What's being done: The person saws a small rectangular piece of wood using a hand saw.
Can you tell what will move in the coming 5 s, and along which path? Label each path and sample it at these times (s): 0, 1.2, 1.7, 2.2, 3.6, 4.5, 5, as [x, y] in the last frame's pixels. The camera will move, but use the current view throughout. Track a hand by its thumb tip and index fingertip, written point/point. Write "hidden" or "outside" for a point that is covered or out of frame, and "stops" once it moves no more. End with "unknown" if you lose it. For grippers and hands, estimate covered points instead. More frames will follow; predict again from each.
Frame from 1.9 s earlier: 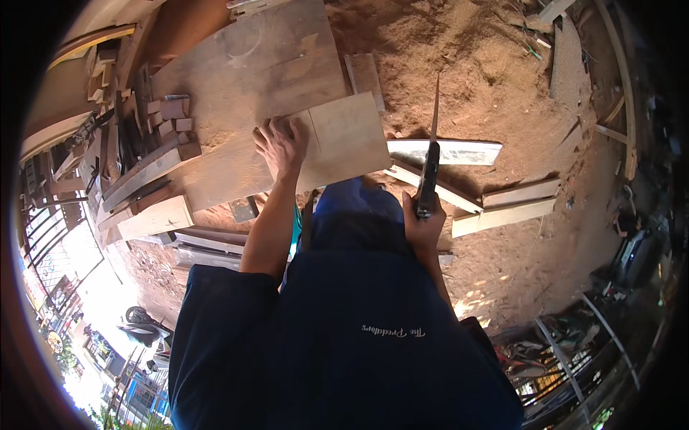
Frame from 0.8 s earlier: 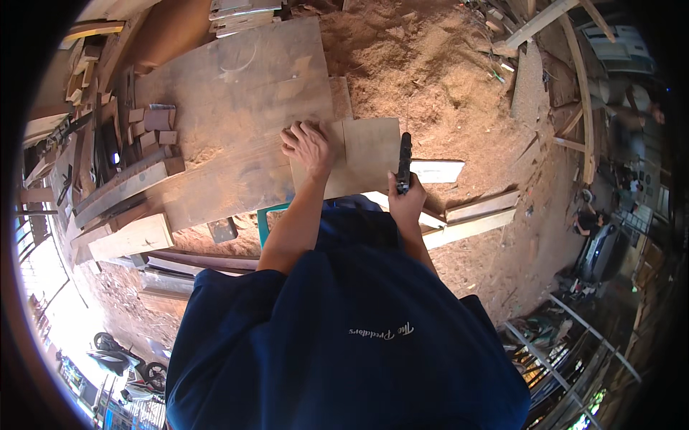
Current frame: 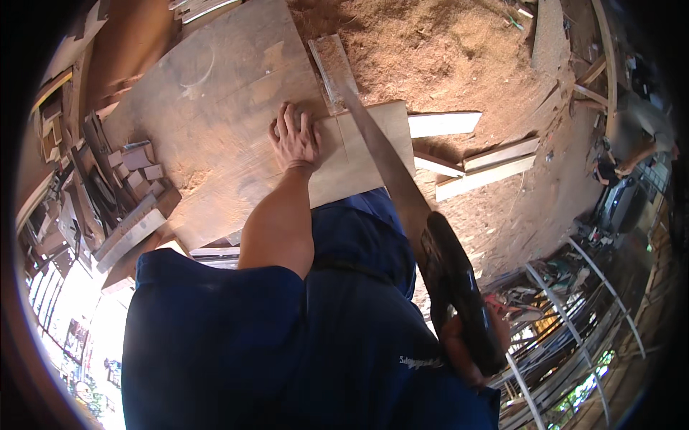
hand saw with black handle: [422, 220] [397, 214] [395, 220] [382, 231] [384, 205] [370, 209] [359, 177]
right hand: [441, 318]/[458, 306] [424, 326]/[439, 324] [393, 310]/[407, 307] [384, 290]/[390, 279] [410, 277]/[418, 277] [384, 281]/[395, 287] [372, 239]/[381, 246]

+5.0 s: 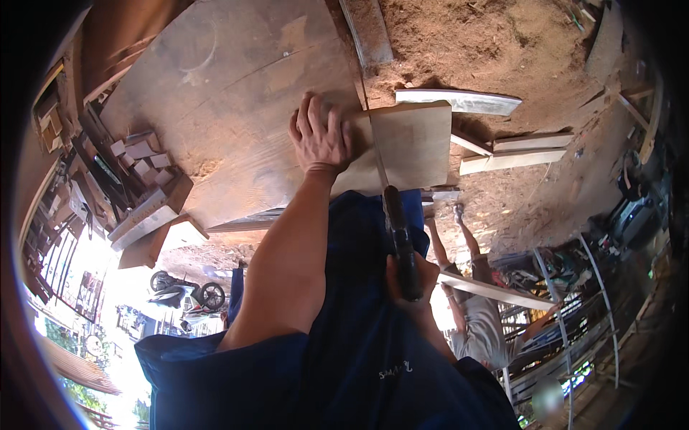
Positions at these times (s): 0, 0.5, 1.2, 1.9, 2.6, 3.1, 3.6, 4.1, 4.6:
hand saw with black handle: [388, 185] [387, 185] [378, 166] [377, 150] [377, 135] [372, 142] [370, 155] [365, 171] [365, 173]
left hand: [347, 124]/[338, 107] [348, 124]/[339, 107] [342, 129]/[336, 112] [344, 129]/[337, 112] [351, 135]/[346, 117] [359, 125]/[346, 108] [364, 116]/[345, 103] [359, 111]/[339, 100] [359, 112]/[339, 96]
right hand: [392, 255]/[400, 264] [391, 257]/[400, 265] [380, 242]/[388, 249] [382, 232]/[389, 234] [378, 206]/[388, 213] [375, 193]/[384, 200] [374, 186]/[386, 185] [366, 190]/[373, 194] [371, 185]/[379, 190]

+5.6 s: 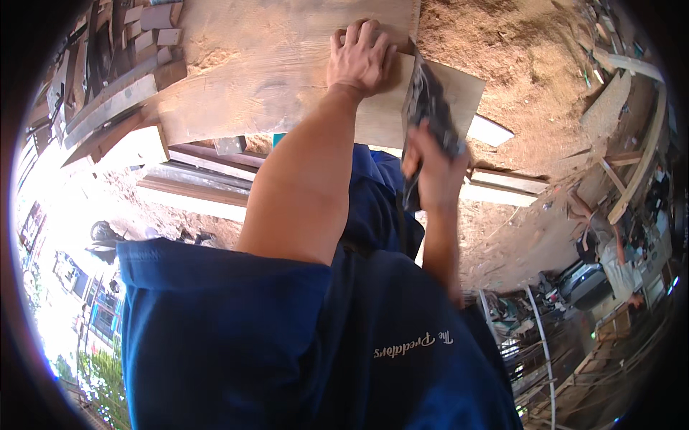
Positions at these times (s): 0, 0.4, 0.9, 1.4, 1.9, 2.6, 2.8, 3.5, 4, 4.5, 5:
hand saw with black handle: [422, 91] [436, 83] [419, 113] [426, 160] [424, 165] [454, 132] [430, 212] [422, 220] [391, 191] [387, 190] [380, 198]
left hand: [396, 50]/[388, 38] [397, 52]/[389, 40] [393, 47]/[387, 37] [386, 42]/[378, 31] [398, 51]/[388, 34] [391, 50]/[383, 41] [387, 43]/[375, 31] [389, 50]/[378, 36] [386, 55]/[375, 45] [385, 57]/[377, 47] [386, 62]/[377, 48]
right hand: [411, 133]/[417, 136] [420, 107]/[426, 122] [378, 188]/[388, 188] [391, 255]/[403, 237] [387, 260]/[403, 250] [402, 207]/[417, 200] [379, 335]/[399, 306] [409, 302]/[411, 305] [366, 269]/[372, 269] [358, 265]/[364, 267] [354, 266]/[361, 265]

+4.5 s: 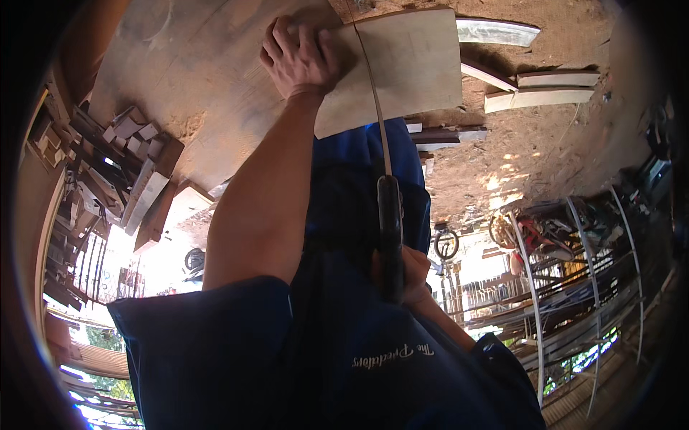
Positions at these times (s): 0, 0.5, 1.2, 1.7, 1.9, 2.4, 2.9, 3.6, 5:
hand saw with black handle: [388, 174] [387, 181] [381, 162] [370, 124] [369, 103] [380, 93] [374, 62] [350, 63] [362, 63]
left hand: [327, 38]/[314, 32] [330, 43]/[314, 34] [331, 42]/[315, 30] [328, 52]/[312, 38] [330, 49]/[315, 36] [333, 52]/[319, 38] [340, 52]/[327, 39] [341, 36]/[323, 26] [319, 27]/[276, 7]
right hand: [377, 256]/[382, 257] [377, 255]/[382, 253] [376, 247]/[380, 245] [378, 210]/[385, 209] [384, 191]/[390, 190] [383, 178]/[390, 176] [381, 146]/[389, 147] [348, 96]/[365, 94] [342, 91]/[357, 98]

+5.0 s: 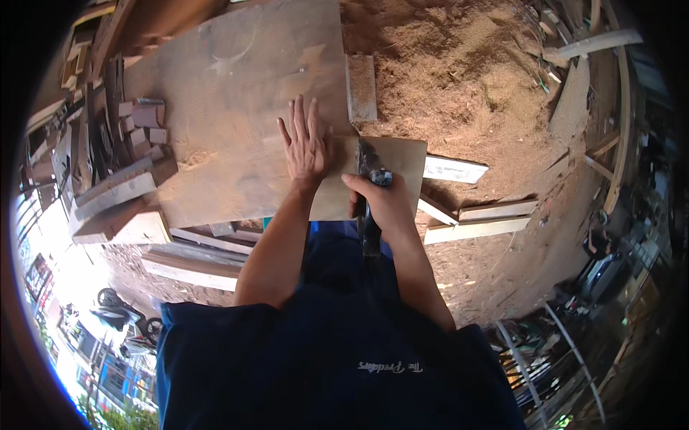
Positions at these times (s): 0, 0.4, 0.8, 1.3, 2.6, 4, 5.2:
hand saw with black handle: [366, 161] [360, 159] [352, 172] [354, 173] [360, 149] [360, 144] [360, 156]
left hand: [332, 128]/[314, 99] [336, 128]/[322, 96] [337, 128]/[319, 95] [339, 125]/[322, 95] [346, 164]/[331, 129] [347, 158]/[332, 122] [351, 156]/[336, 123]
right hand: [347, 176]/[354, 185] [349, 176]/[358, 189] [348, 197]/[357, 201] [357, 185]/[364, 190] [336, 210]/[350, 219] [358, 113]/[356, 126] [358, 166]/[361, 177]

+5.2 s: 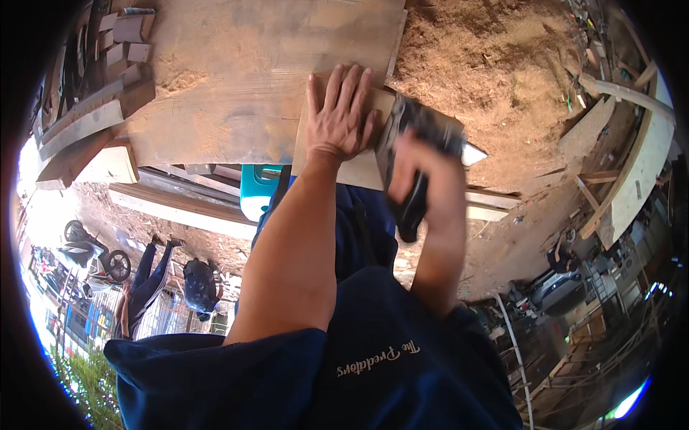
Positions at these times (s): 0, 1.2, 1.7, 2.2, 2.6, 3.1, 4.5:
hand saw with black handle: [407, 124] [376, 180] [372, 175] [348, 178] [376, 166] [389, 177] [365, 192]
left hand: [375, 113]/[369, 70] [374, 112]/[368, 69] [373, 110]/[367, 68] [358, 105]/[366, 68] [373, 104]/[367, 66] [367, 94]/[362, 60] [373, 99]/[364, 65]
right hand: [401, 135]/[400, 149] [332, 239]/[343, 232] [324, 237]/[336, 231] [318, 235]/[329, 226] [328, 228]/[335, 225] [353, 251]/[359, 247] [331, 249]/[338, 247]

